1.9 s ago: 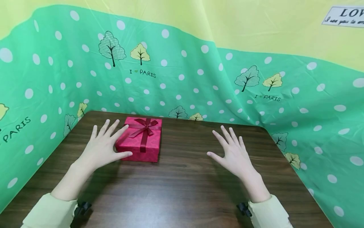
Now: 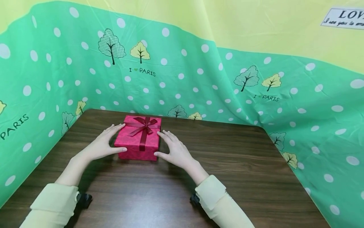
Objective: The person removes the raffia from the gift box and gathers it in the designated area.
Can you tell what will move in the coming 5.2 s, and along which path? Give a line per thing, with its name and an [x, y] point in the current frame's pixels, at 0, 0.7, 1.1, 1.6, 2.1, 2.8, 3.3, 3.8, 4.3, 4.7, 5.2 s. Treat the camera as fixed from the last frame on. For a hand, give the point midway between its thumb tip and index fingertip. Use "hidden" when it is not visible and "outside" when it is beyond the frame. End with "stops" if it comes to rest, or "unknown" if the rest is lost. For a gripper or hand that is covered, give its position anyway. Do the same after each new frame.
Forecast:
red gift box lid with ribbon bow: [138, 132] [139, 132] [140, 133] [140, 132] [141, 131] [143, 126] [145, 121] [145, 116] [143, 113] [142, 113] [140, 112]
right hand: [161, 143] [159, 143] [161, 143] [162, 142] [163, 141] [165, 135] [170, 129] [175, 128] [175, 130] [176, 125] [176, 122]

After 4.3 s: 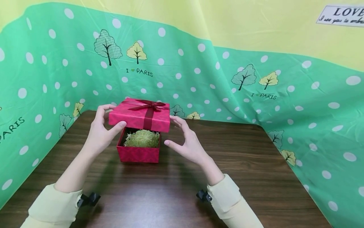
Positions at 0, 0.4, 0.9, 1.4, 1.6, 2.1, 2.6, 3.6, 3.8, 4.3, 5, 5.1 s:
red gift box lid with ribbon bow: [140, 114] [139, 113] [137, 113] [139, 114] [138, 115] [130, 121] [120, 126] [100, 136] [96, 139] [88, 145] [80, 150] [79, 150]
left hand: [124, 115] [125, 117] [120, 119] [117, 122] [115, 123] [105, 123] [96, 124] [77, 130] [74, 131] [68, 135] [62, 141] [61, 142]
right hand: [173, 130] [173, 125] [173, 122] [175, 120] [175, 119] [164, 121] [154, 121] [132, 137] [127, 139] [119, 147] [110, 153] [109, 154]

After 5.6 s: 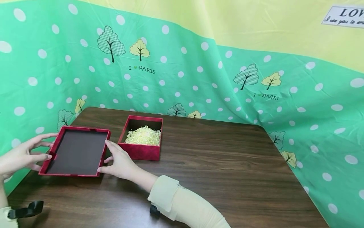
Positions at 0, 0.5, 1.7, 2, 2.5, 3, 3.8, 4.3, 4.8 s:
red gift box lid with ribbon bow: [77, 151] [78, 156] [82, 159] stops
left hand: [60, 141] [64, 148] [71, 146] [79, 138] [101, 130] [117, 128] [130, 131] [132, 133] [132, 133]
right hand: [105, 155] [108, 159] [111, 161] [118, 153] [135, 135] [144, 129] [142, 133] [144, 135] [145, 137]

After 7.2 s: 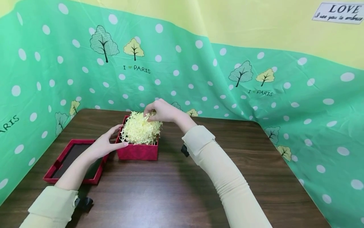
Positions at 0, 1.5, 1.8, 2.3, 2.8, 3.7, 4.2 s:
clump of pale yellow raffia: [141, 129] [161, 119] [171, 117] [187, 114] [205, 116] [224, 130] [224, 137]
right hand: [151, 120] [173, 102] [183, 100] [201, 99] [221, 102] [238, 119] [237, 128]

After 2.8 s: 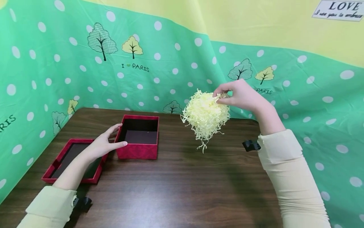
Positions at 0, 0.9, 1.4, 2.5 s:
clump of pale yellow raffia: [205, 115] [224, 129] [224, 136] [220, 142]
right hand: [222, 100] [239, 117] [237, 126] [230, 137]

